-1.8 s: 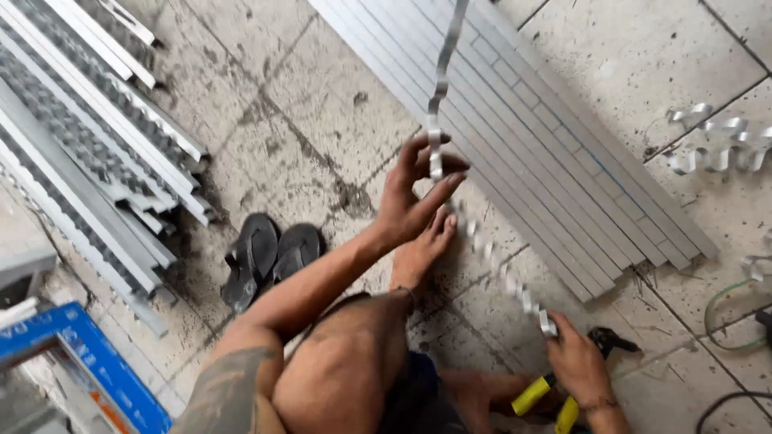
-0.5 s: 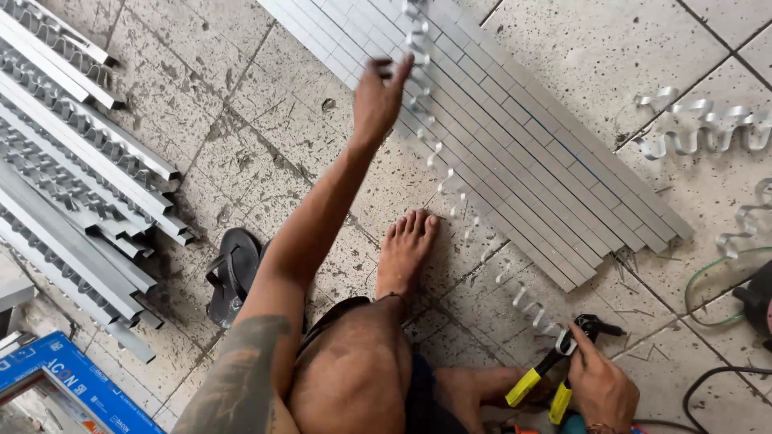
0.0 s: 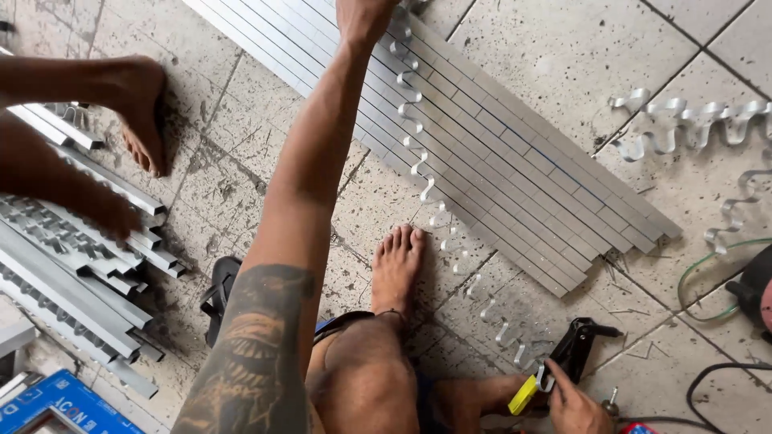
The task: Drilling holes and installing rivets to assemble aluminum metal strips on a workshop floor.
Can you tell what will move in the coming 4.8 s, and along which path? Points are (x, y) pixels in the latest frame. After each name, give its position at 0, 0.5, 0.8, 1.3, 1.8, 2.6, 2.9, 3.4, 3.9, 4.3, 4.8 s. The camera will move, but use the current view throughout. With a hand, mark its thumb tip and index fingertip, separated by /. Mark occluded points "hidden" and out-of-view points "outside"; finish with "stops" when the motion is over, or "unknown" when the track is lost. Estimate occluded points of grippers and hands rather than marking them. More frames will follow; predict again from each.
wavy aluminum strip: (427, 187) (443, 197) (434, 202) (421, 194) (456, 208) (517, 206) (530, 220) (565, 226) (579, 244) (548, 246) (565, 262)
wavy aluminum strip: hidden hidden hidden hidden hidden hidden hidden hidden (502, 26) (502, 36) outside
left hand: outside (416, 3)/outside (412, 16)/outside outside/(419, 3) (519, 10)/(508, 25) (509, 34)/(501, 12) (492, 39)/(485, 13) (499, 67)/(505, 12) (499, 66)/(510, 6) (494, 15)/(496, 41) (424, 42)/(416, 31)
right hand: (561, 393)/(552, 361) (519, 406)/(510, 384) (528, 409)/(526, 393) (525, 412)/(529, 378) (480, 150)/(500, 118) (547, 130)/(510, 103) (550, 136)/(522, 131) (565, 153)/(528, 140) (558, 166)/(539, 145) (555, 175)/(517, 158) (588, 222)/(563, 187)

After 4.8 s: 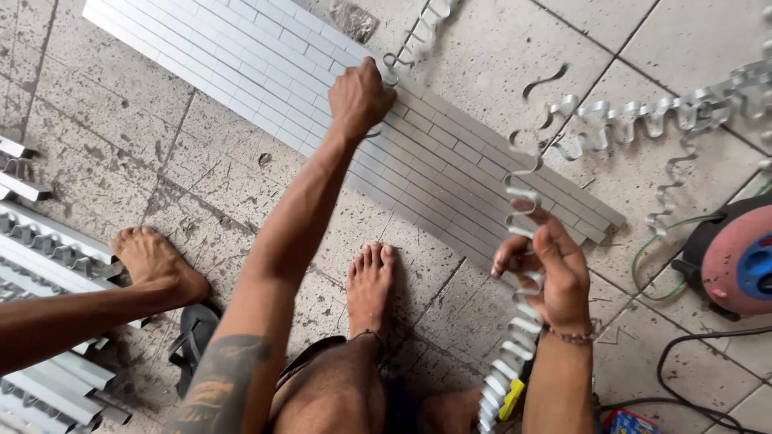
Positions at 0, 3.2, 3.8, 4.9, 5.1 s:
wavy aluminum strip: (526, 271) (356, 160) (366, 165) (358, 163) (317, 155)
wavy aluminum strip: (416, 36) outside outside hidden hidden
left hand: (378, 85)/(370, 76) (146, 64)/(111, 56) (433, 227)/(457, 202) (484, 296)/(495, 281) (460, 258)/(470, 250)
right hand: (539, 233)/(514, 203) (346, 248)/(350, 229) (516, 307)/(505, 288) unknown

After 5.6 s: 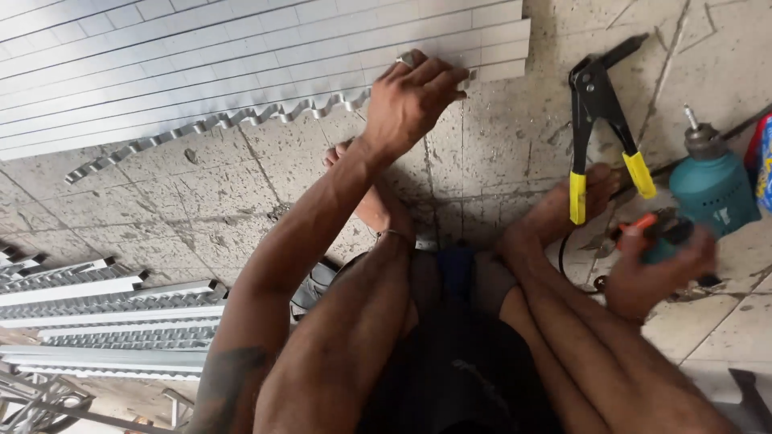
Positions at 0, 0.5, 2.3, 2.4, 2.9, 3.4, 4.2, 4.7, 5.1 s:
wavy aluminum strip: (271, 113) (275, 104) (281, 126) (282, 124) (273, 116) (277, 110) (286, 116) (279, 120) (320, 122)
teal electric drill: (709, 195) (709, 195) (643, 186) (630, 178) (593, 161) (595, 156) (579, 147) (556, 148) (555, 113)
left hand: (463, 88)/(463, 75) (467, 82)/(465, 63) (463, 95)/(471, 77) (460, 93)/(468, 76) (458, 86)/(470, 73) (458, 86)/(470, 73) (460, 91)/(472, 75) (458, 91)/(465, 73) (462, 80)/(476, 61)
right hand: (641, 231)/(696, 221) outside/(749, 206) (676, 246)/(699, 191) (642, 227)/(664, 168) (600, 208)/(624, 145) (601, 201)/(628, 138) (574, 196)/(597, 122) (559, 195)/(586, 118) (548, 166)/(564, 86)

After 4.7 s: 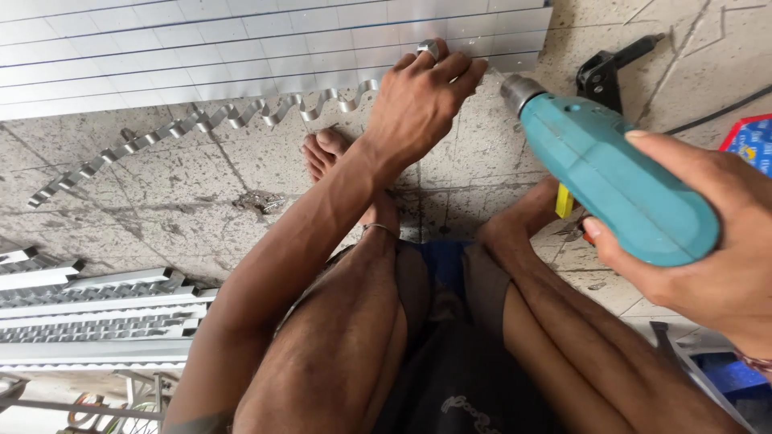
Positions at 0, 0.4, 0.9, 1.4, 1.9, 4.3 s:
wavy aluminum strip: (247, 113) (302, 122) (248, 114) (243, 116) (244, 113) (257, 84)
teal electric drill: (615, 175) (600, 139) (573, 176) (555, 186) (537, 189) (724, 270)
left hand: (469, 80)/(479, 58) (479, 69)/(496, 45) (459, 72)/(479, 55) (463, 79)/(478, 55) (464, 82)/(477, 61) (467, 49)/(476, 24)
right hand: (602, 223)/(650, 133) (593, 189)/(634, 95) (573, 223)/(600, 139) (571, 231)/(566, 155) (565, 241)/(537, 174) (762, 299)/outside

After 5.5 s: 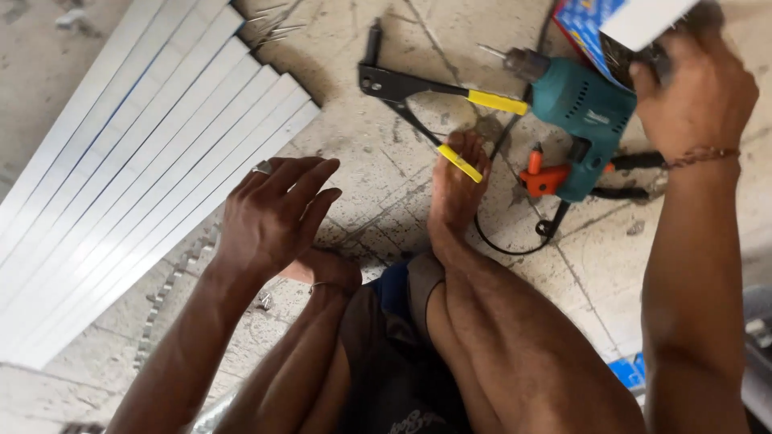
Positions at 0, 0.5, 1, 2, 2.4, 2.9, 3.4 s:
black rivet gun with yellow handles: (422, 102) (422, 102) (422, 102) (428, 140) (409, 174) (399, 182) (350, 128)
small silver rivet: hidden hidden (587, 180) (404, 170) (312, 165) (305, 171) hidden
left hand: (334, 188)/(330, 168) (316, 214)/(312, 191) (391, 222)/(367, 166) (288, 181)/(285, 173) (299, 174)/(307, 168) (288, 173)/(300, 163) (308, 157)/(280, 149)

